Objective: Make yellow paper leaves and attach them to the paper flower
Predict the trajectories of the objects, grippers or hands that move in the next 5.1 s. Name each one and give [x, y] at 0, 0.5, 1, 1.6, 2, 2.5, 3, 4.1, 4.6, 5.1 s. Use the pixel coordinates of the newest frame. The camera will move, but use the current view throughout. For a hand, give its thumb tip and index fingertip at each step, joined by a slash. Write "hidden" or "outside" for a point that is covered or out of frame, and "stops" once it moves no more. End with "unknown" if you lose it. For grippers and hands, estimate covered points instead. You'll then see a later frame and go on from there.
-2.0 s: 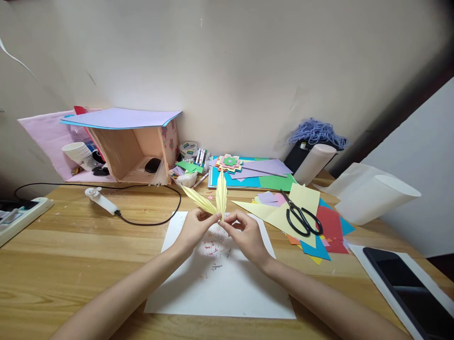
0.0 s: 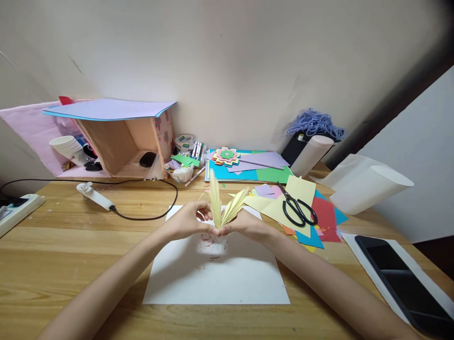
yellow pleated paper leaves: [219, 220] [220, 219] [225, 219] [221, 224] [216, 229] [215, 258] [212, 246] [229, 224] [220, 225] [209, 233]
left hand: [219, 234]/[218, 220] [222, 223]/[224, 221] [226, 220]/[230, 219] [217, 202]/[213, 205] [204, 195]/[192, 176] [220, 207]/[219, 210] [222, 207]/[218, 203] [228, 226]/[234, 224] [227, 221]/[232, 219] [215, 204]/[216, 197]
right hand: [220, 234]/[211, 223] [219, 232]/[213, 228] [219, 236]/[213, 223] [218, 238]/[217, 238] [213, 244]/[213, 241] [219, 279]/[213, 269] [215, 265]/[212, 260] unknown

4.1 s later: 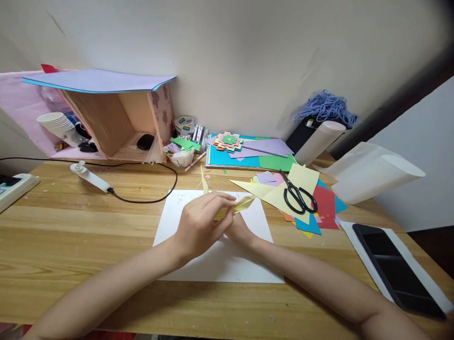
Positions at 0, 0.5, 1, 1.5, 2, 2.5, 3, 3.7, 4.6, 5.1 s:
yellow pleated paper leaves: [231, 209] [221, 209] [210, 217] [209, 234] [209, 234] [213, 225] [215, 233] stops
left hand: [230, 210]/[237, 209] [230, 205]/[235, 204] [217, 188]/[218, 181] [215, 183]/[212, 189] [215, 178]/[208, 186] [200, 171]/[200, 169] [204, 177]/[212, 167] [204, 181]/[206, 175] [209, 181]/[211, 177] [209, 181]/[210, 177]

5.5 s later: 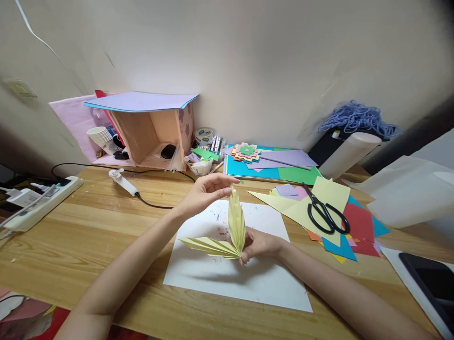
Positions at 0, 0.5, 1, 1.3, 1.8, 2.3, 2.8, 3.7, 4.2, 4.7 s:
left hand: [234, 191]/[238, 183] [232, 192]/[236, 188] [234, 192]/[236, 192] [234, 189]/[238, 184] [235, 190]/[242, 190] [233, 191]/[238, 196] [241, 190]/[243, 197] [240, 187]/[244, 182] [235, 188]/[242, 182] [233, 190]/[235, 178]
right hand: [241, 265]/[227, 253] [242, 267]/[223, 253] [243, 267]/[220, 252] [242, 267]/[220, 251] [243, 271]/[232, 262] [243, 272]/[234, 264] stops

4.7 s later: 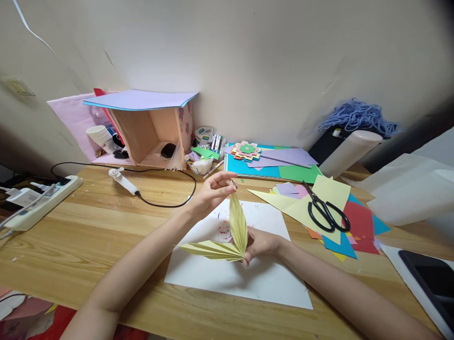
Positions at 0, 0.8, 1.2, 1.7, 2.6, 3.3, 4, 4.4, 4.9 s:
yellow pleated paper leaves: [239, 248] [243, 215] [257, 198] [242, 196] [241, 202] [241, 208] stops
left hand: [234, 188]/[235, 176] [220, 170]/[222, 168] [249, 206]/[255, 208] [245, 200]/[243, 209] [243, 206]/[242, 207] [242, 214]/[244, 214] [239, 220]/[243, 215] [239, 220]/[245, 205] [241, 218]/[246, 210]
right hand: [245, 266]/[236, 259] [243, 229]/[241, 227] [256, 207]/[256, 218] [241, 208]/[240, 211] [247, 204]/[243, 204] [244, 210]/[242, 209] [240, 217]/[241, 211] [237, 216]/[239, 204] [242, 211]/[238, 207]

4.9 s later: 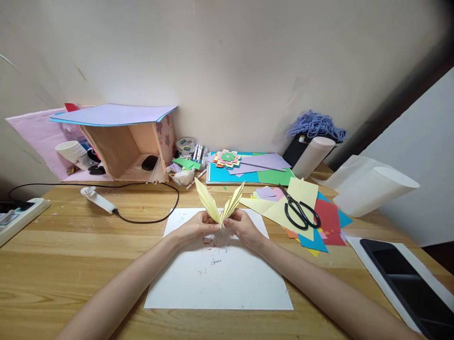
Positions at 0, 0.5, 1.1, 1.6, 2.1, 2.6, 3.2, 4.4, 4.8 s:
yellow pleated paper leaves: [221, 217] [223, 212] [223, 211] [222, 215] [222, 214] [224, 208] [218, 211] [209, 199] [200, 182]
layered paper flower with purple stem: [228, 158] [228, 158] [228, 158] [228, 158] [228, 158] [228, 158] [228, 158] [228, 158] [241, 126]
left hand: [221, 228]/[227, 219] [221, 217]/[222, 220] [220, 217]/[222, 227] [220, 224]/[218, 227] [222, 220]/[220, 229] [225, 216]/[222, 228] [222, 216]/[220, 216] [212, 198]/[212, 200] [204, 182]/[202, 187]
right hand: [222, 221]/[220, 217] [225, 214]/[227, 217] [224, 216]/[225, 218] [223, 219]/[223, 222] [221, 221]/[220, 226] [223, 216]/[221, 220] [218, 224]/[215, 223] [260, 165]/[256, 160] [261, 161]/[259, 160]

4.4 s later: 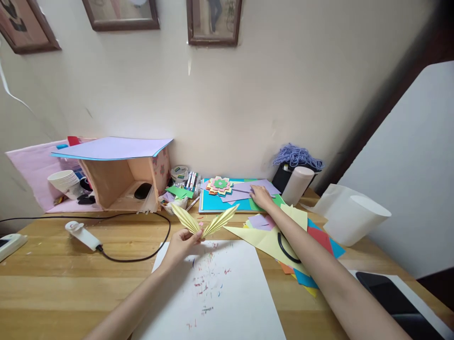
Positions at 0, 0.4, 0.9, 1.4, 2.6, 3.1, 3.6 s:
yellow pleated paper leaves: [201, 231] [192, 213] [226, 187] [230, 183] [267, 186] [272, 185] hidden
layered paper flower with purple stem: [220, 184] [231, 158] [203, 194] [207, 192] [231, 189] stops
left hand: [204, 231]/[204, 232] [196, 214]/[194, 219] [214, 216]/[211, 212] [214, 216]/[214, 214] [241, 215]/[242, 213] [249, 215]/[245, 216] unknown
right hand: [251, 193]/[247, 188] [251, 190]/[249, 189] [220, 250]/[221, 249] [223, 250]/[225, 246] [251, 252]/[255, 248] [258, 251]/[265, 248] [257, 251]/[262, 247]

